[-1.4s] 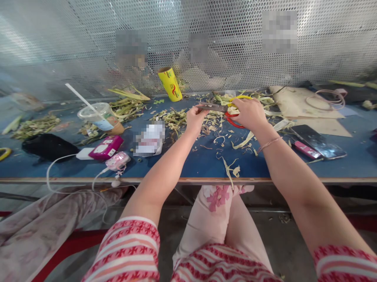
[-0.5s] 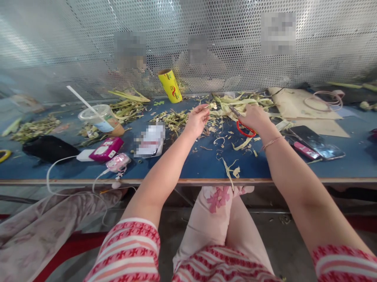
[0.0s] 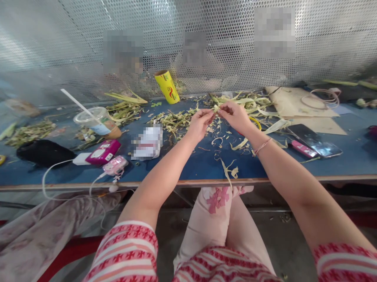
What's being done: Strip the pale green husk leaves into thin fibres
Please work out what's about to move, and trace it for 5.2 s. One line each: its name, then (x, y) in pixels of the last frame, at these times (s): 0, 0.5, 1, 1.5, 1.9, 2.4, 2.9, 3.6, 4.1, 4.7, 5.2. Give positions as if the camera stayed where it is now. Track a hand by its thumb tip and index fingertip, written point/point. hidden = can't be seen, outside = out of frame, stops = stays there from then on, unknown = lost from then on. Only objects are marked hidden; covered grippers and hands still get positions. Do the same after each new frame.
red and yellow handled scissors: (250, 124) (250, 124) (250, 124) (250, 124) (250, 124) (250, 124) (250, 124) (241, 124) (238, 117) (229, 115) (225, 118)
small trimmed husk piece: (216, 110) (216, 111) (216, 114) (217, 114) (213, 113) (216, 113) (214, 112) (204, 113) (198, 111) (199, 107) (199, 108)
left hand: (213, 112)/(211, 112) (217, 111)/(214, 114) (217, 111)/(216, 114) (218, 116)/(217, 118) (213, 109)/(211, 113) (217, 114)/(215, 113) (215, 115)/(214, 111) (214, 112)/(209, 112) (205, 111)/(201, 109) (198, 105)/(199, 108) (200, 104)/(201, 106)
right hand: (218, 112)/(217, 110) (217, 114)/(217, 115) (218, 112)/(217, 114) (218, 114)/(218, 117) (212, 121)/(216, 124) (215, 119)/(217, 120) (219, 120)/(217, 118) (233, 115)/(232, 112) (238, 122)/(242, 118) (221, 121)/(231, 117) (215, 124)/(226, 121)

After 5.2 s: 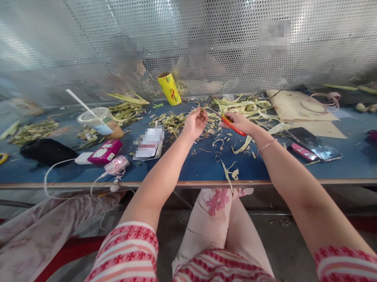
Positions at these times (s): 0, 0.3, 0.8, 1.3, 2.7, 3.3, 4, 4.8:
red and yellow handled scissors: (227, 120) (226, 119) (224, 120) (224, 118) (226, 119) (227, 119) (224, 120) (235, 107)
small trimmed husk piece: (201, 110) (201, 110) (202, 110) (203, 112) (205, 112) (204, 113) (200, 118) (207, 116)
right hand: (216, 126)/(227, 123) (217, 123)/(228, 121) (216, 127)/(226, 122) (218, 125)/(226, 120) (220, 125)/(227, 120) (220, 126)/(229, 120) (222, 128)/(226, 118) (230, 111)/(238, 110)

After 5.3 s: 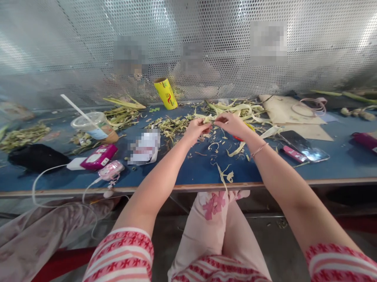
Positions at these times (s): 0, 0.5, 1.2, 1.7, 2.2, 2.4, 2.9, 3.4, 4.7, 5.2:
small trimmed husk piece: (209, 119) (211, 119) (212, 119) (211, 117) (212, 118) (210, 118) (183, 113) hidden hidden hidden
left hand: (211, 124)/(210, 124) (214, 119)/(209, 121) (218, 125)/(213, 123) (210, 117)/(209, 119) (212, 115)/(208, 120) (215, 123)/(209, 123) (186, 115)/(186, 116) unknown
right hand: (215, 122)/(215, 122) (214, 124)/(212, 125) (213, 120)/(216, 123) (214, 119)/(216, 119) (213, 116)/(216, 118) (212, 118)/(215, 119) (223, 117)/(224, 118) (229, 130)/(228, 124) (232, 126)/(231, 121) (236, 116)/(233, 115)

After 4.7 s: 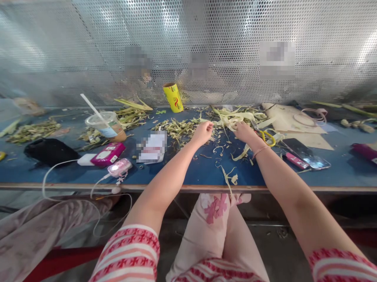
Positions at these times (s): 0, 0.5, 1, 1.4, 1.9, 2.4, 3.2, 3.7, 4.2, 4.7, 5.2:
long narrow husk strip: hidden hidden hidden (250, 91) (252, 93) (233, 106) (220, 135) (237, 124) (243, 139) stops
short rectangular husk piece: (266, 123) (266, 123) (266, 123) (266, 123) (266, 123) (266, 123) (266, 123) (266, 123) (266, 123) (274, 105) (261, 109)
right hand: (235, 132)/(235, 126) (239, 122)/(237, 121) (251, 122)/(249, 111) (257, 98)/(255, 101) (244, 97)/(245, 100) (214, 117)/(220, 116) (216, 132)/(218, 120) (224, 123)/(226, 129) (263, 128)/(267, 123) (271, 108)/(267, 115) (259, 115)/(260, 117)

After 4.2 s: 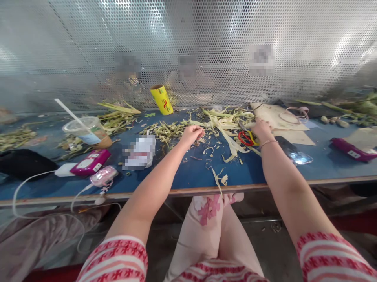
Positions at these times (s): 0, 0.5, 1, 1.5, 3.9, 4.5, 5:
short rectangular husk piece: (251, 125) (259, 105) (247, 109) hidden hidden hidden hidden
bunch of pale green husks: (226, 119) (226, 119) (226, 119) (226, 119) (272, 69) (238, 111) (238, 111)
broad tapered husk leaf: hidden hidden hidden hidden (213, 119) (212, 117) (218, 105)
left hand: (202, 130)/(204, 131) (202, 129)/(204, 131) (202, 129)/(204, 131) (194, 124)/(197, 124) (185, 120)/(187, 121) (189, 119)/(191, 120) (192, 120)/(192, 121)
right hand: (252, 127)/(256, 122) (258, 108)/(255, 115) (247, 115)/(248, 117) unknown

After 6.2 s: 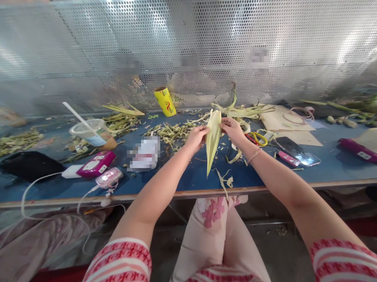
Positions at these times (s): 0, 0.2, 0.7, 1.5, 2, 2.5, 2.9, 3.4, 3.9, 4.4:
small trimmed husk piece: hidden hidden hidden hidden hidden hidden hidden (200, 121) (197, 117) (193, 113)
broad tapered husk leaf: (213, 139) (215, 140) (215, 143) (210, 144) (216, 143) (217, 141) (217, 140) (218, 133) (218, 124) (208, 119)
left hand: (211, 129)/(210, 130) (211, 130)/(210, 130) (214, 132)/(212, 134) (196, 125)/(198, 123) (204, 125)/(201, 125) (203, 121)/(199, 123) (210, 126)/(201, 124) (207, 128)/(204, 121) (211, 130)/(209, 123) (206, 117)/(202, 117)
right hand: (217, 124)/(220, 121) (219, 126)/(221, 118) (216, 128)/(217, 128) (217, 123)/(220, 124) (212, 130)/(211, 128) (213, 129)/(213, 129) (212, 128)/(212, 128) (219, 124)/(220, 124) (221, 126)/(216, 111) (217, 133)/(208, 113)

